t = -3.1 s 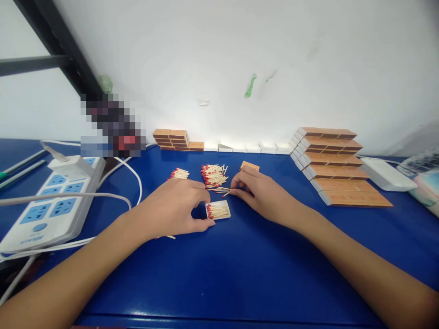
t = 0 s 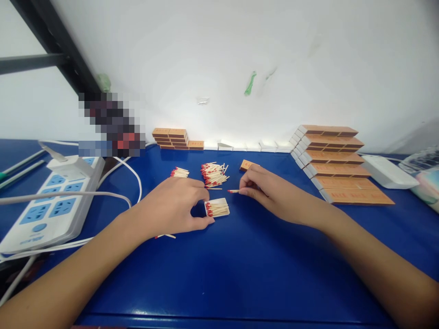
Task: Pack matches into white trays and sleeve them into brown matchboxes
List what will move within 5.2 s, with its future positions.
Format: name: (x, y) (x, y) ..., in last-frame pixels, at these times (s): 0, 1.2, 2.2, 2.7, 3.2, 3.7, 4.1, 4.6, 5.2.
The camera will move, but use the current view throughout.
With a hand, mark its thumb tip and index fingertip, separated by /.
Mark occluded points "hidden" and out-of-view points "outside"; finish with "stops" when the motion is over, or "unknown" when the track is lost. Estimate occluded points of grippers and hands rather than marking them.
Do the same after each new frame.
red-tipped match: (215, 188) (215, 189) (218, 205) hidden hidden hidden hidden hidden hidden
right hand: (242, 188)/(244, 195) (223, 188)/(217, 186) (227, 202)/(225, 205) (226, 205)/(224, 209) (227, 206)/(226, 209) (225, 203)/(220, 205) (225, 205)/(227, 208) (223, 203)/(225, 206) (230, 186)/(232, 187)

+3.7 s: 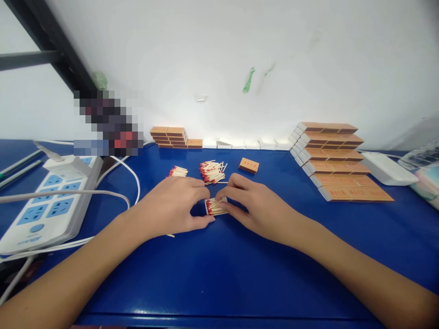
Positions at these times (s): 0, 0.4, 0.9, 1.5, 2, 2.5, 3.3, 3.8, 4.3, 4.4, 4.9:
right hand: (224, 202)/(218, 204) (224, 204)/(225, 207) (221, 202)/(224, 204) (229, 184)/(231, 185) (226, 185)/(228, 185) (227, 184)/(230, 186) (227, 191)/(225, 193) (232, 185)/(230, 187) (240, 182)/(227, 179) (237, 182)/(228, 183) (242, 182)/(241, 188)

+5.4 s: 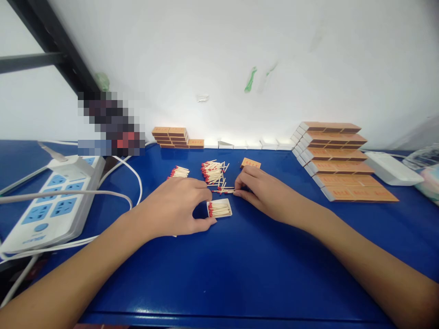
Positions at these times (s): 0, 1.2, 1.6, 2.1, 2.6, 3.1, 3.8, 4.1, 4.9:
pinch of red-tipped matches: (227, 191) (221, 205) hidden hidden hidden hidden hidden hidden hidden
pinch of red-tipped matches: hidden hidden (225, 191) (233, 187) (231, 194) (225, 195) (220, 206) hidden hidden
red-tipped match: hidden hidden hidden hidden hidden hidden (213, 190) (215, 192) (218, 197)
red-tipped match: hidden hidden hidden hidden (234, 188) (235, 188) (236, 188) (237, 188) (241, 197)
left hand: (213, 217)/(205, 207) (213, 216)/(207, 207) (214, 218)/(205, 209) (213, 217)/(204, 209) (213, 217)/(206, 208) (219, 204)/(215, 202) (206, 192)/(201, 196) (208, 194)/(204, 197) (211, 198)/(207, 202)
right hand: (237, 190)/(239, 194) (227, 202)/(228, 203) (234, 190)/(236, 193) (245, 183)/(247, 187) (241, 190)/(243, 196) (236, 193)/(240, 198) (232, 200)/(230, 203) (243, 187)/(245, 189) (244, 194)/(248, 198)

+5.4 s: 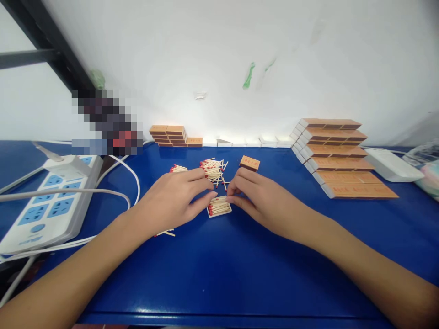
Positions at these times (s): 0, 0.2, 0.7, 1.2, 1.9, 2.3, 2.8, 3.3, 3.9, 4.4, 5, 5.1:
pair of red-tipped matches: (225, 184) hidden hidden hidden (230, 187) (230, 189) (237, 188) (234, 192) (237, 192) (221, 204) hidden hidden
left hand: (213, 194)/(210, 195) (220, 212)/(210, 199) (213, 215)/(210, 207) (214, 218)/(209, 211) (215, 220)/(205, 209) (214, 221)/(204, 210) (213, 220)/(205, 210) (213, 220)/(205, 209) (213, 219)/(205, 209) (214, 215)/(206, 204) (213, 219)/(205, 209) (214, 219)/(206, 209)
right hand: (230, 197)/(233, 201) (227, 200)/(226, 202) (227, 201)/(225, 203) (225, 200)/(226, 203) (238, 181)/(239, 188) (235, 187)/(228, 188) (246, 185)/(250, 190) (243, 189)/(242, 193) (243, 187)/(245, 194) (229, 199)/(227, 204) (227, 184)/(231, 189) (229, 184)/(232, 188)

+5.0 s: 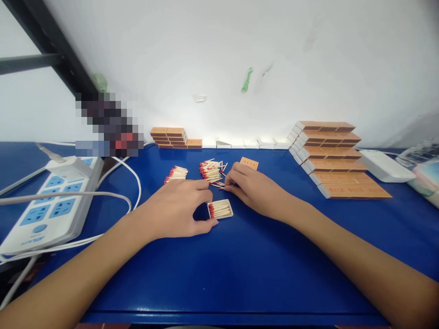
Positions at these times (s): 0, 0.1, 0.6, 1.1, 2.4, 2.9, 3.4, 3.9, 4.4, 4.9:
pinch of red-tipped matches: (219, 186) (220, 186) (219, 189) (218, 203) hidden hidden hidden hidden hidden hidden
red-tipped match: hidden hidden hidden (222, 184) (221, 186) (219, 203) (218, 203) (218, 204) hidden hidden
right hand: (227, 185)/(231, 190) (229, 184)/(231, 189) (222, 188)/(227, 190) (226, 199)/(228, 202) (230, 187)/(230, 189) (227, 201)/(228, 205) (224, 199)/(226, 201) (223, 200)/(223, 204) (230, 182)/(236, 185) (241, 177)/(242, 182)

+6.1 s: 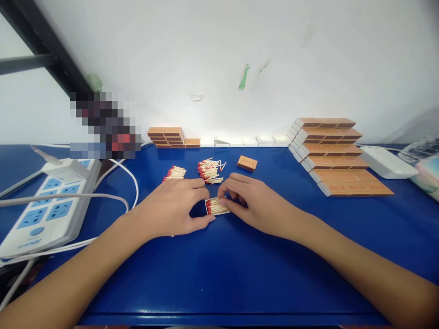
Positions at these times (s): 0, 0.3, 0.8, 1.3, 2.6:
right hand: (225, 200)/(221, 202) (223, 201)/(224, 204) (223, 201)/(222, 204) (223, 207)/(220, 210) (226, 200)/(226, 204)

